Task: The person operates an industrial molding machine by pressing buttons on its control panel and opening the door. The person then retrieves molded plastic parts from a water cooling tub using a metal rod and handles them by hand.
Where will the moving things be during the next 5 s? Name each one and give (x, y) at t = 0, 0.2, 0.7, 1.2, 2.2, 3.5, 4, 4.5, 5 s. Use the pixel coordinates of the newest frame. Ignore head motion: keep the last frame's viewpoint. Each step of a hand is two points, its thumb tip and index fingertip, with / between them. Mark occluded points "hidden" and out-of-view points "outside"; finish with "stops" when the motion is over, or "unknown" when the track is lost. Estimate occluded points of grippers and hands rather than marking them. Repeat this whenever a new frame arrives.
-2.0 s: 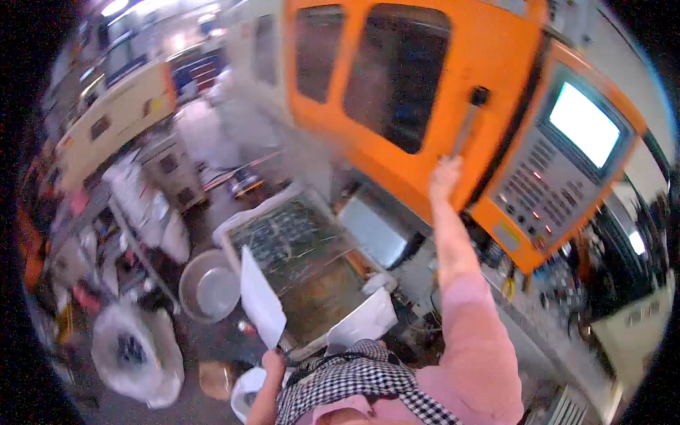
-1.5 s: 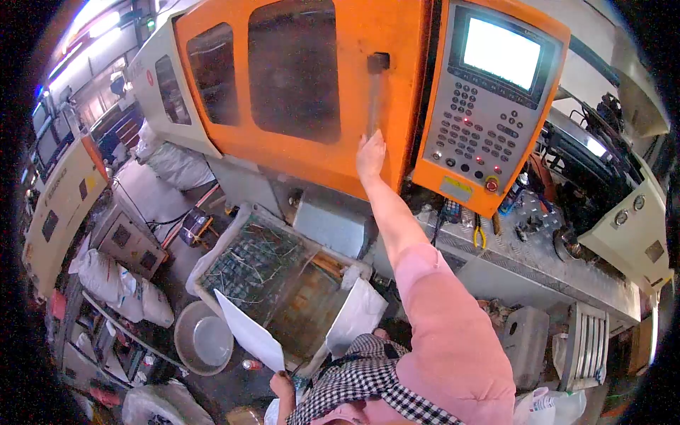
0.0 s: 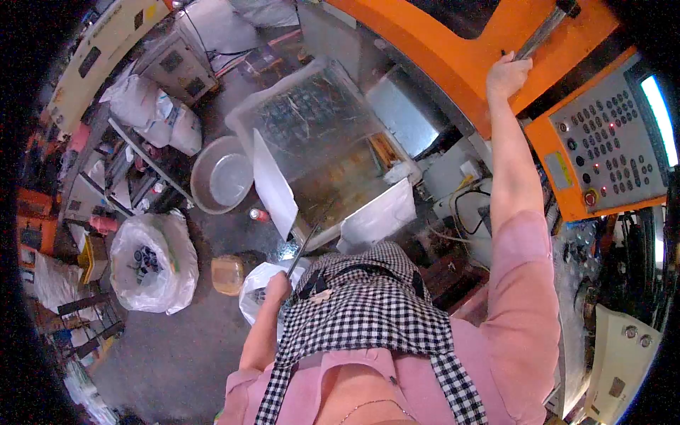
long thin metal rod: (311, 234) (324, 221) (343, 203) (364, 170) (368, 173) (302, 204) (304, 212) (303, 198) (303, 198)
gray-blue molded plastic part: hidden hidden hidden hidden hidden (342, 152) (343, 161) (344, 166) (346, 171)
left hand: (286, 282)/(285, 280) (299, 270)/(296, 269) (326, 244)/(322, 241) (346, 216)/(341, 216) (354, 214)/(350, 214) (327, 254)/(324, 258) (326, 264)/(321, 267) (342, 198)/(337, 188) (348, 181)/(348, 173)
right hand: (510, 52)/(527, 60) (510, 52)/(527, 59) (509, 52)/(524, 58) (509, 52)/(526, 59) (509, 52)/(528, 59) (356, 175)/(356, 168) (345, 168)/(346, 163) (346, 166)/(350, 158) (350, 169)/(349, 167)

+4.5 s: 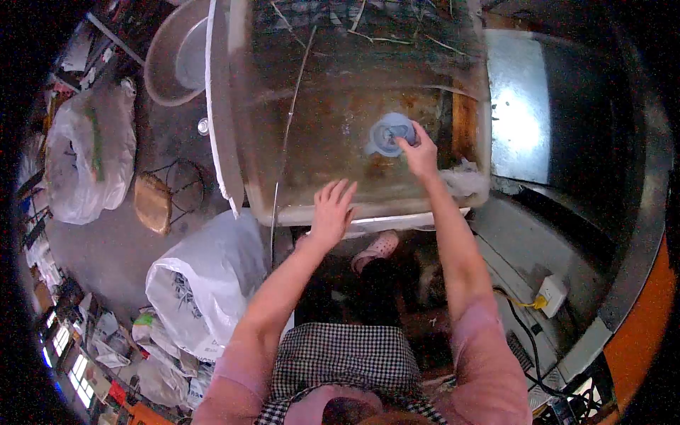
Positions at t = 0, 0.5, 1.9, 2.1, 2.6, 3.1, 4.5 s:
long thin metal rod: (285, 147) (285, 147) (285, 147) (289, 159) (293, 169) (345, 293) (374, 223)
gray-blue molded plastic part: (391, 135) (391, 155) (392, 116) (392, 116) (392, 116) (409, 132) (400, 100)
left hand: (354, 210)/(353, 186) (384, 186)/(393, 168) (208, 347)/(190, 341) (242, 356)/(230, 346) (283, 301)/(264, 288) (279, 381)/(272, 368) (338, 305)/(332, 296)
right hand: (396, 140)/(412, 126) (402, 162)/(403, 150) (285, 241)/(282, 219) (278, 228)/(280, 208) (272, 262)/(274, 251) (341, 335)/(342, 314) (415, 326)/(415, 315)

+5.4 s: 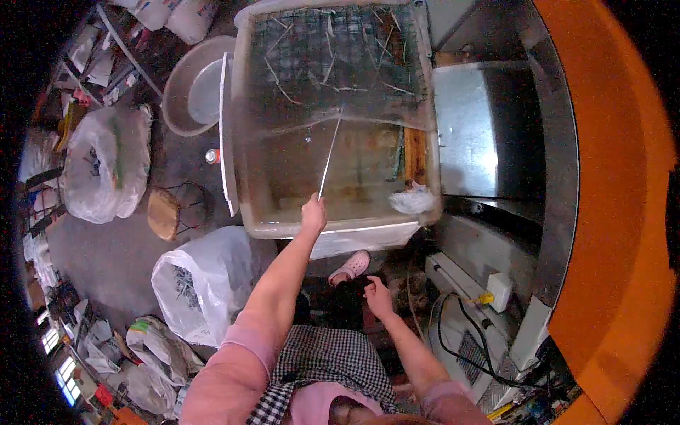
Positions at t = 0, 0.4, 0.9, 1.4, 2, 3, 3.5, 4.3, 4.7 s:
long thin metal rod: (330, 154) (329, 155) (293, 214) (222, 294) hidden hidden hidden hidden hidden
left hand: (322, 199)/(319, 198) (320, 200)/(317, 197) (274, 292)/(268, 285) (206, 330)/(206, 318) (169, 313)/(169, 308) (212, 315)/(211, 311) (209, 318)/(204, 315) (196, 319)/(194, 317) (196, 315)/(195, 313)
right hand: (367, 288)/(369, 278) (367, 286)/(370, 276) (364, 290)/(368, 279) (358, 321)/(360, 302) unknown

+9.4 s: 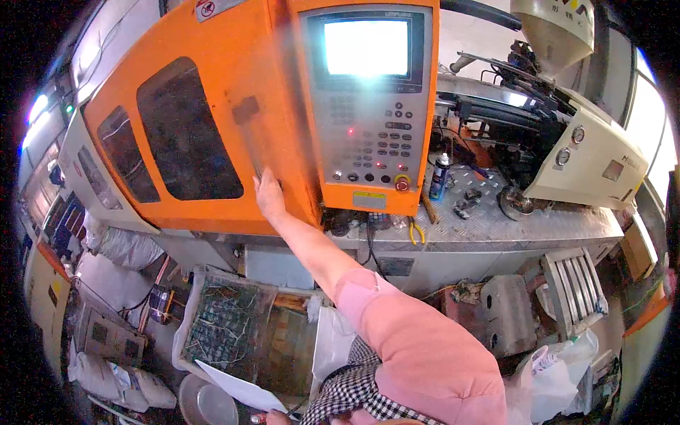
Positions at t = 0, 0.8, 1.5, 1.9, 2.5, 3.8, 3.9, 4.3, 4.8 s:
left hand: (279, 411)/(281, 415) (287, 420)/(290, 421) outside outside (293, 424)/(295, 424) (290, 423)/(291, 423) stops

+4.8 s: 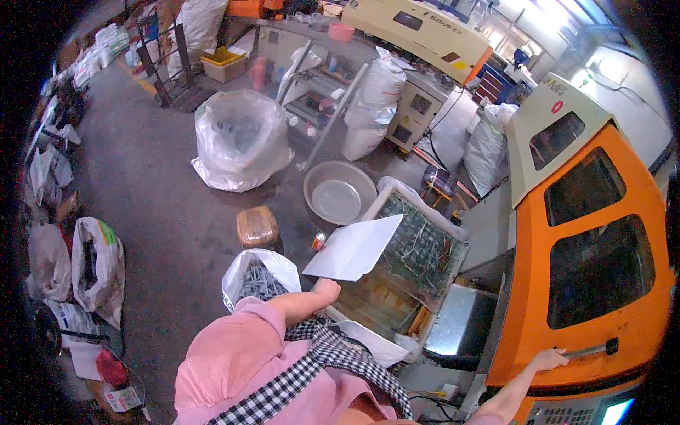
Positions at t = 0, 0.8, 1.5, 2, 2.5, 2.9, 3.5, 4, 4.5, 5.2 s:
long thin metal rod: hidden hidden hidden hidden (327, 296) (334, 297) (369, 306) (381, 309) (393, 313) (408, 320)
left hand: (333, 293)/(331, 292) (332, 292)/(330, 292) (330, 292)/(327, 292) (322, 295)/(320, 295) (306, 299)/(307, 294) (302, 292)/(300, 290) (321, 309)/(321, 304) (335, 312)/(333, 308) (349, 315)/(347, 312) (376, 322)/(373, 318)

